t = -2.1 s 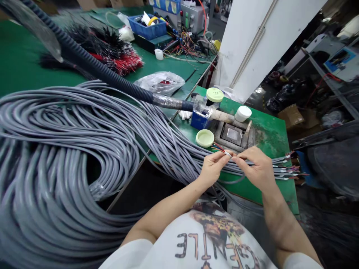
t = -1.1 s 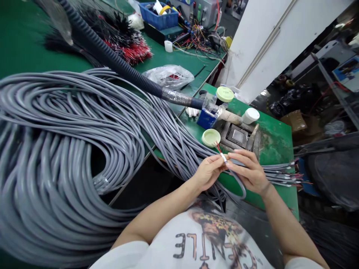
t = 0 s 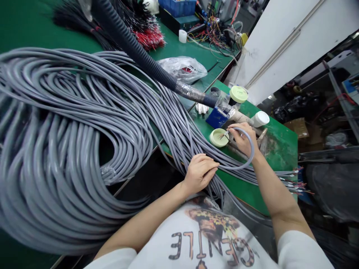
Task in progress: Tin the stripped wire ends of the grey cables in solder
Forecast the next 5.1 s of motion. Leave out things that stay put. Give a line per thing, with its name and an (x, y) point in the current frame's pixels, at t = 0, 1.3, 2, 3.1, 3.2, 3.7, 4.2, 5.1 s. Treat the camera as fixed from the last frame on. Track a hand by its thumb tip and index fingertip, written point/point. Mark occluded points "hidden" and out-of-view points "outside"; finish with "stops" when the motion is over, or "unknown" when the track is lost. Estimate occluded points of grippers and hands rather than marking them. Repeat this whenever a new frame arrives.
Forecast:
grey cable with stripped wire ends: (251, 155) (280, 165) (244, 190) (259, 228) (257, 230) (267, 229) hidden hidden
left hand: (215, 170)/(220, 166) (217, 171)/(222, 167) (236, 179)/(236, 183) (266, 198)/(266, 193) (267, 201)/(270, 195) (255, 196)/(255, 193) (251, 192)/(252, 187) (284, 197)/(277, 193)
right hand: (232, 130)/(229, 129) (268, 144)/(264, 139) (242, 199)/(234, 197) (264, 229)/(257, 222) (264, 237)/(258, 228) (276, 252)/(276, 234) unknown

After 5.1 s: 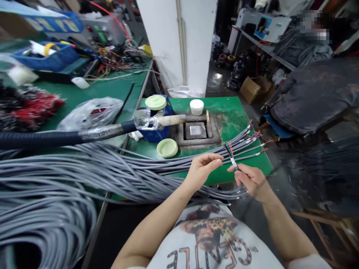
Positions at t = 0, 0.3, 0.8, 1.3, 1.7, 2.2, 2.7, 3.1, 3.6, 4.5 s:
grey cable with stripped wire ends: (237, 169) (229, 168) (228, 161) (223, 161) (223, 158) (201, 175) (204, 164) (203, 163) (222, 157) (205, 167)
left hand: (222, 161)/(222, 160) (219, 155)/(217, 154) (219, 154)/(218, 155) (214, 151)/(214, 151) (210, 153)/(211, 155) (179, 152)/(182, 154) (183, 176)/(186, 174) stops
right hand: (236, 173)/(228, 172) (231, 172)/(224, 171) (228, 162)/(220, 160) (224, 163)/(216, 163) (212, 156)/(212, 145) (178, 146)/(179, 148) (168, 141)/(172, 143) (170, 136)/(175, 138) (200, 125)/(204, 127) (170, 138)/(174, 141)

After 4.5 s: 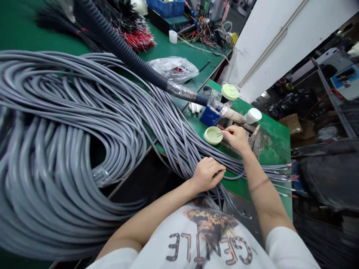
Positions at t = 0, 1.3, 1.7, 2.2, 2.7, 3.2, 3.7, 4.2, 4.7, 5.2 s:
grey cable with stripped wire ends: (240, 176) (248, 177) (253, 180) (265, 193) (260, 194) (262, 195) (259, 191) (267, 166) (250, 155) (246, 154)
left hand: (224, 171)/(226, 171) (223, 172)/(225, 171) (226, 170)/(229, 169) (256, 153)/(255, 153) (256, 165)/(262, 161) (262, 172)/(264, 170) (240, 156)/(243, 156) (228, 169)/(231, 164) (224, 174)/(225, 171) (224, 174)/(225, 171)
right hand: (223, 131)/(223, 135) (247, 136)/(247, 139) (254, 138)/(253, 142) (260, 159)/(257, 157) (257, 169)/(266, 152) (258, 160)/(257, 158) (253, 169)/(252, 162) (251, 142)/(244, 137) (229, 127)/(226, 125) (223, 126)/(220, 125)

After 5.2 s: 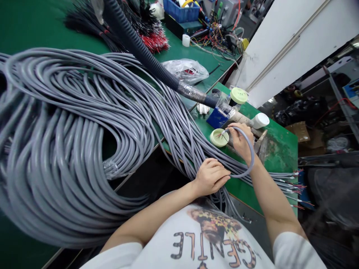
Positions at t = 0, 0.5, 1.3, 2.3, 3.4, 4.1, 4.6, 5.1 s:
grey cable with stripped wire ends: (252, 158) (269, 159) (264, 158) (252, 208) (255, 214) (256, 215) (251, 215) (255, 209)
left hand: (229, 178)/(230, 175) (228, 177)/(232, 174) (229, 177)/(232, 173) (242, 180)/(244, 185) (244, 183)/(247, 189) (242, 179)/(239, 176) (244, 175)/(240, 175) (237, 171)/(233, 172)
right hand: (230, 128)/(228, 128) (266, 133)/(263, 131) (263, 136)/(260, 134) (250, 206)/(239, 201) (254, 207)/(247, 199) (243, 191)/(239, 201) (236, 190)/(233, 200) (240, 179)/(237, 174)

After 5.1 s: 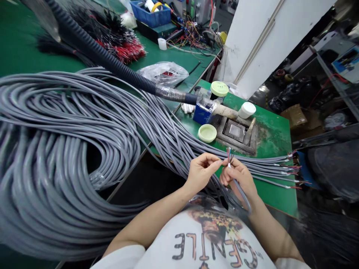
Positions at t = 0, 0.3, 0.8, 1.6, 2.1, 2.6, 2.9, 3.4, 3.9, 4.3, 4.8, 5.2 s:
grey cable with stripped wire ends: (242, 194) (242, 180) (241, 156) (256, 159) (255, 160) (269, 188) (251, 224) hidden hidden hidden hidden hidden
grey cable with stripped wire ends: hidden hidden hidden hidden hidden hidden hidden (276, 192) (259, 174) (254, 174) (248, 174) (245, 172)
left hand: (222, 161)/(219, 163) (219, 159)/(218, 153) (215, 166)/(217, 161) (214, 167)/(217, 163) (215, 166)/(217, 163) (223, 166)/(227, 163) (242, 179)/(243, 177) (250, 190)/(246, 189) (244, 175)/(242, 175) (253, 164)/(246, 164) (246, 161)/(242, 166) (239, 157)/(232, 159)
right hand: (226, 168)/(223, 164) (224, 150)/(226, 156) (213, 131)/(219, 133) (243, 130)/(249, 134) (241, 131)/(247, 135) (293, 161)/(290, 162) (274, 233)/(277, 247) (297, 194)/(283, 185) (256, 175)/(248, 175) (248, 176)/(241, 171) (243, 177)/(237, 170) (241, 174)/(236, 169)

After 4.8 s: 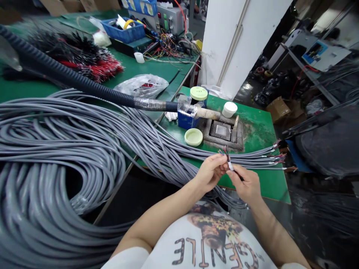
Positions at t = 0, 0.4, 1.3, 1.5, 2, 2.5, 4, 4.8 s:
grey cable with stripped wire ends: (232, 169) (231, 168) (235, 184) (234, 188) (237, 176) (232, 162) (243, 164) (230, 165)
left hand: (228, 157)/(226, 163) (221, 155)/(217, 158) (218, 162)/(216, 162) (211, 156)/(210, 158) (193, 156)/(194, 158) (201, 164)/(202, 165) stops
right hand: (229, 173)/(223, 168) (227, 170)/(222, 167) (220, 158)/(216, 157) (218, 157)/(214, 155) (207, 136)/(207, 140) (198, 131)/(196, 133) (226, 128)/(225, 130) (197, 132)/(196, 135)

